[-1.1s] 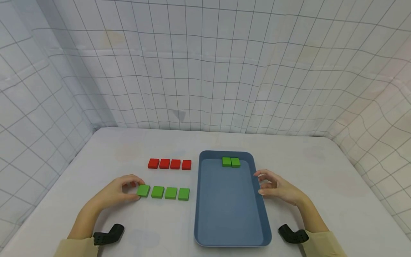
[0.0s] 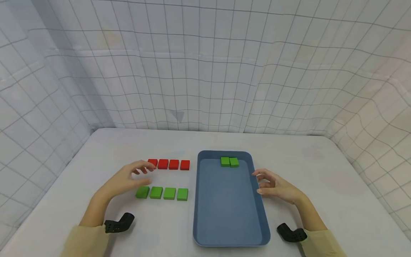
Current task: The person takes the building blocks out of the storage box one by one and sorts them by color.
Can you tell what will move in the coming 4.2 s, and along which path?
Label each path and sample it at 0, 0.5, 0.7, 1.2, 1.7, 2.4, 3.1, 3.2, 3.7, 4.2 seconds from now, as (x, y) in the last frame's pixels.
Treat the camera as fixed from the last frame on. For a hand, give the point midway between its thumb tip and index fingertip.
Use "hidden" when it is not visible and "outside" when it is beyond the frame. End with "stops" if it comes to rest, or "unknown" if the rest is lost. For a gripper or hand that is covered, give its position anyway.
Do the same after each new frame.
left hand: (148, 175) (173, 161) (182, 157) (203, 153) (215, 154) (220, 161) (220, 164) (220, 164) stops

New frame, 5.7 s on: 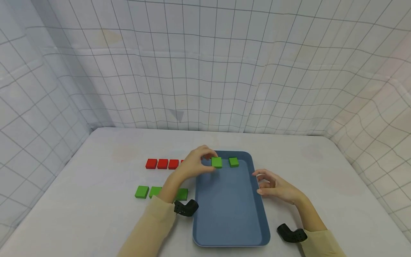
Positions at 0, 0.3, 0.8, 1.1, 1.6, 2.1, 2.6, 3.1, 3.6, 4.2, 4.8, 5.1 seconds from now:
green square block: (217, 163) (208, 164) (190, 169) (178, 174) (152, 180) (135, 186) (127, 190) stops
left hand: (210, 164) (201, 165) (183, 170) (171, 175) (147, 181) (130, 187) (121, 191) (123, 192) (123, 191) (139, 177) (174, 162) (185, 158)

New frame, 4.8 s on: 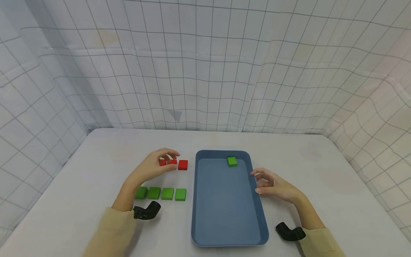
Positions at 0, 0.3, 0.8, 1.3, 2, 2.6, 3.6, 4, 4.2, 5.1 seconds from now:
left hand: (172, 161) (183, 158) (201, 153) (217, 153) (225, 161) (225, 162) stops

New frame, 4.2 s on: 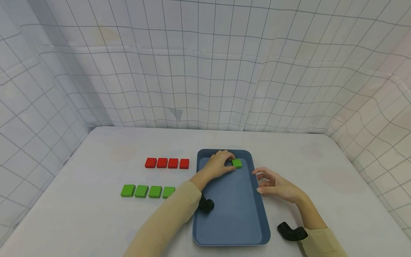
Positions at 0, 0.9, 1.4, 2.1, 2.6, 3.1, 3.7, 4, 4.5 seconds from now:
green square block: (237, 163) (236, 163) (231, 162) (212, 165) (192, 171) (172, 174) (143, 182) (128, 185) (112, 188)
left hand: (229, 164) (228, 163) (222, 162) (202, 167) (183, 172) (163, 176) (135, 184) (120, 185) (103, 188)

